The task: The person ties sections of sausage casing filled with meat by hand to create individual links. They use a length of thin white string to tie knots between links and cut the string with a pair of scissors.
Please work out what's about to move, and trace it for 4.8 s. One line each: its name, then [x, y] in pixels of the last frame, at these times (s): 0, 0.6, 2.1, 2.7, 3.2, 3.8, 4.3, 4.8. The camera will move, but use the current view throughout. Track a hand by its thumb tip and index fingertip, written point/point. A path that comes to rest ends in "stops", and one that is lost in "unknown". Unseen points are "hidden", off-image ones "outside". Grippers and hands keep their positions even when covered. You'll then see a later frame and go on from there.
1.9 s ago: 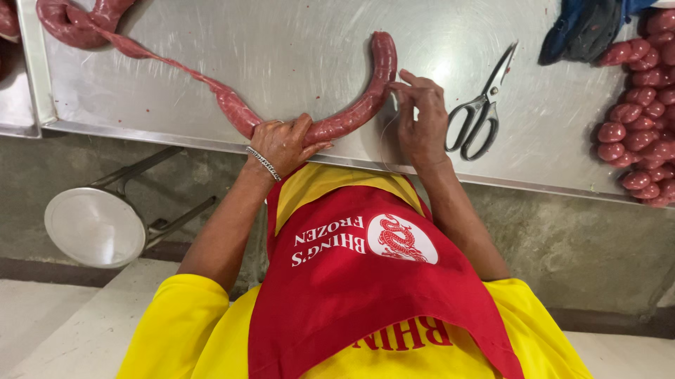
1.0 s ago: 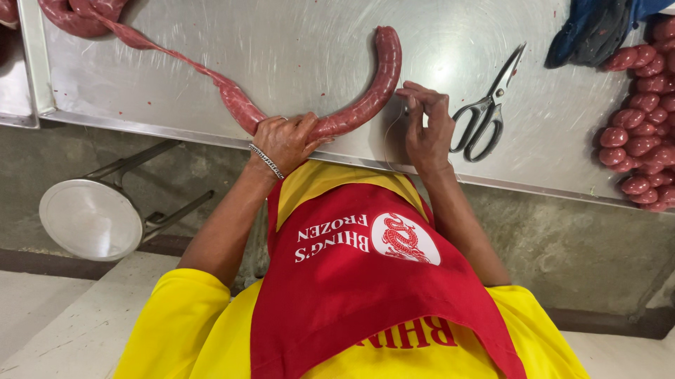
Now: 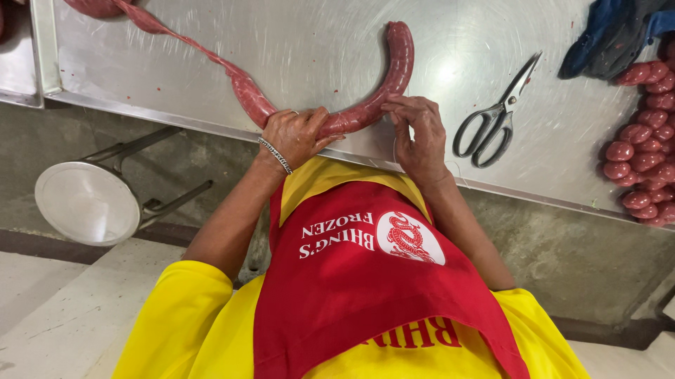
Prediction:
long red sausage in casing: [343, 121] [347, 120] [366, 135] [368, 139] [357, 151] [357, 145] [375, 145] [347, 128]
thin white string: [456, 171] [456, 171] [456, 171] hidden hidden [414, 218] [484, 208] hidden
left hand: [341, 138]/[319, 119] [341, 140]/[321, 117] [408, 116]/[411, 118] [425, 125]/[412, 124] [413, 115]/[395, 135] [395, 115]/[395, 131] [398, 142]/[402, 109] [391, 96]/[380, 115]
right hand: [392, 112]/[397, 114] [381, 117]/[386, 119] [415, 139]/[413, 116] [516, 167]/[533, 149] [434, 181]/[445, 155] [438, 240]/[431, 244] [465, 206]/[465, 196] [389, 132]/[364, 91]

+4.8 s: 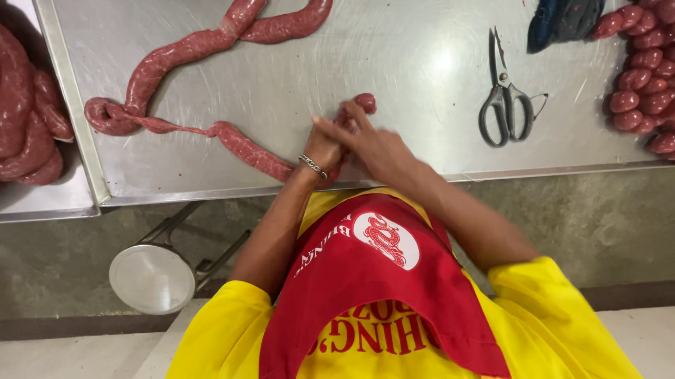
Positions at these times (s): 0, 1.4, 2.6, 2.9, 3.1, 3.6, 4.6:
long red sausage in casing: [327, 158] [325, 158] [354, 140] [341, 131] [346, 130] [348, 139] [356, 132]
thin white string: hidden hidden [413, 147] [529, 184] [566, 197] [496, 259] [561, 195]
left hand: [357, 120]/[354, 139] [353, 135]/[356, 132] [365, 147]/[350, 125] [355, 128]/[352, 147] [354, 131]/[354, 149] [347, 124]/[359, 139] [359, 133]/[361, 150]
right hand: [364, 151]/[326, 125] [358, 142]/[349, 119] [476, 116]/[487, 93] [382, 187]/[367, 152] [549, 205]/[538, 206] [463, 260]/[463, 261] [566, 220]/[556, 226]

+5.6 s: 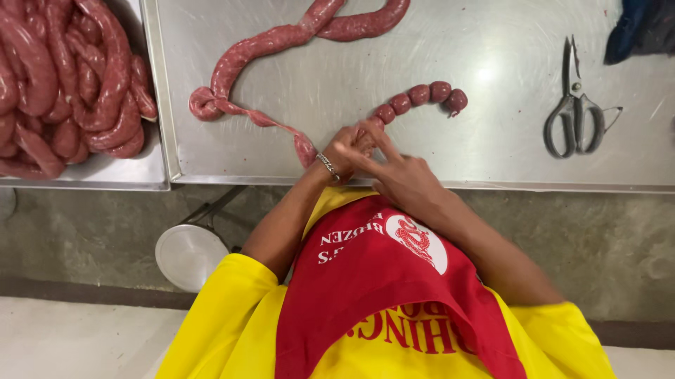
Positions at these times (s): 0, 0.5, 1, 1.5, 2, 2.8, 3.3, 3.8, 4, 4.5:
long red sausage in casing: [380, 118] [379, 126] [377, 128] [375, 122] [379, 117] [389, 106] [387, 110] [391, 119] [390, 119] [413, 121]
thin white string: [570, 218] [554, 225] [484, 188] [403, 145] [509, 252] [602, 194] [561, 223] [567, 224] [566, 213] [561, 172]
left hand: [378, 133]/[376, 147] [377, 138]/[381, 151] [372, 140]/[380, 152] [374, 133]/[375, 144] [376, 129]/[376, 136] [379, 134]/[383, 140] [385, 125]/[387, 137] [385, 128]/[385, 141] [385, 145]/[393, 148] [402, 125]/[411, 152]
right hand: [386, 174]/[354, 149] [485, 254]/[475, 247] [578, 198]/[564, 202] [418, 171]/[410, 130] [501, 263]/[499, 265] [403, 145]/[390, 99] [540, 228]/[534, 224] [509, 247]/[508, 251] [577, 176]/[568, 168] [472, 149]/[460, 108]

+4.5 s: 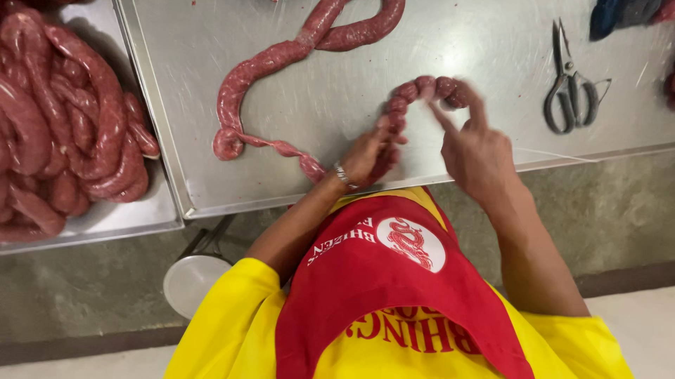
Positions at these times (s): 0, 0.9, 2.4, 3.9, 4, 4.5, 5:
long red sausage in casing: [393, 121] [401, 104] [401, 110] [387, 116] [383, 117] [381, 120] [376, 114]
thin white string: [543, 154] [467, 215] [580, 164] [431, 176] [437, 187] [494, 255] [449, 212]
left hand: [383, 126]/[396, 152] [401, 115]/[401, 117] [394, 129]/[396, 134] [390, 123]/[387, 139] [386, 121]/[385, 137] [370, 124]/[373, 134] [370, 142]/[371, 128]
right hand: [453, 141]/[435, 103] [495, 228]/[495, 238] [409, 113]/[396, 85] [433, 193]/[440, 174] [458, 206]/[453, 207] [500, 276]/[501, 279] [525, 129]/[547, 97]

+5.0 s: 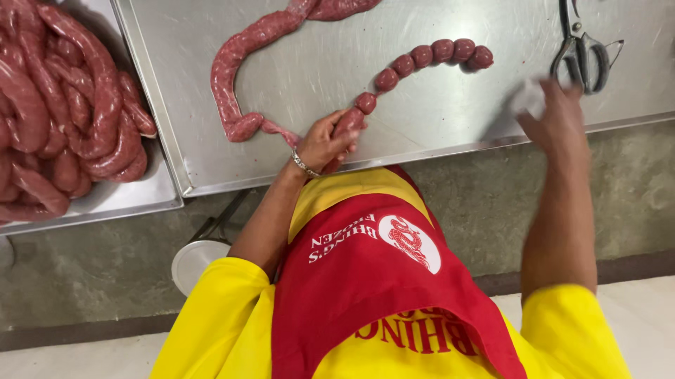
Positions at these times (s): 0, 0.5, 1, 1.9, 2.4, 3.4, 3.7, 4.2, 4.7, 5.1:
long red sausage in casing: [364, 104] [358, 107] [397, 133] [366, 103] [366, 95] [360, 105] [366, 100] [356, 101] [351, 96] [359, 96]
thin white string: [440, 203] [379, 149] [453, 187] [438, 195] [384, 114] [458, 238] [544, 240] [469, 167] [431, 158] [392, 148]
left hand: [358, 133]/[359, 118] [352, 120]/[355, 139] [379, 151]/[374, 158] [368, 113]/[362, 117] [360, 128]/[356, 121] [337, 115]/[337, 126] [333, 95]/[337, 112] [341, 134]/[333, 134] [340, 114]/[349, 128] [348, 115]/[353, 136]
right hand: [520, 116]/[542, 82] [409, 172]/[401, 162] [463, 197]/[458, 202] [495, 191]/[490, 191] [359, 109]/[366, 108] [505, 259]/[503, 257] [467, 257]/[468, 264] [485, 148]/[508, 124] [433, 47]/outside [420, 164]/[407, 158]

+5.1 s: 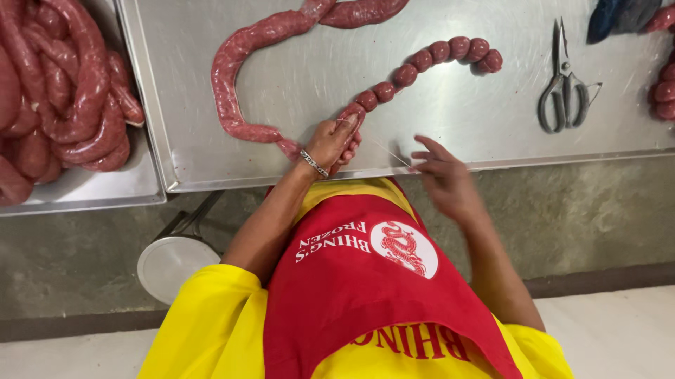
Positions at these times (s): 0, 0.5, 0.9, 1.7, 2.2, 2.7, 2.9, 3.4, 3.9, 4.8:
long red sausage in casing: [365, 101] [357, 86] [352, 86] [349, 92] [353, 83] [331, 107] [338, 100] [349, 82] [347, 79] [343, 84]
thin white string: [395, 157] [497, 238] [467, 178] [537, 175] [525, 203] [517, 166] [489, 170] [448, 221] [465, 210] [501, 187]
left hand: [352, 119]/[354, 140] [338, 116]/[339, 127] [346, 131]/[331, 112] [338, 115]/[341, 138] [332, 109]/[335, 125] [332, 117]/[328, 128] [328, 116]/[328, 144] [315, 113]/[314, 127] [320, 126]/[317, 118] [318, 120]/[321, 135]
right hand: [422, 175]/[410, 167] [482, 243]/[481, 244] [529, 160]/[521, 153] [545, 203]/[536, 193] [479, 231]/[476, 232] [360, 97]/[352, 84] [395, 170]/[386, 151] [458, 243]/[459, 242] [524, 143]/[531, 126] [501, 219]/[491, 217]

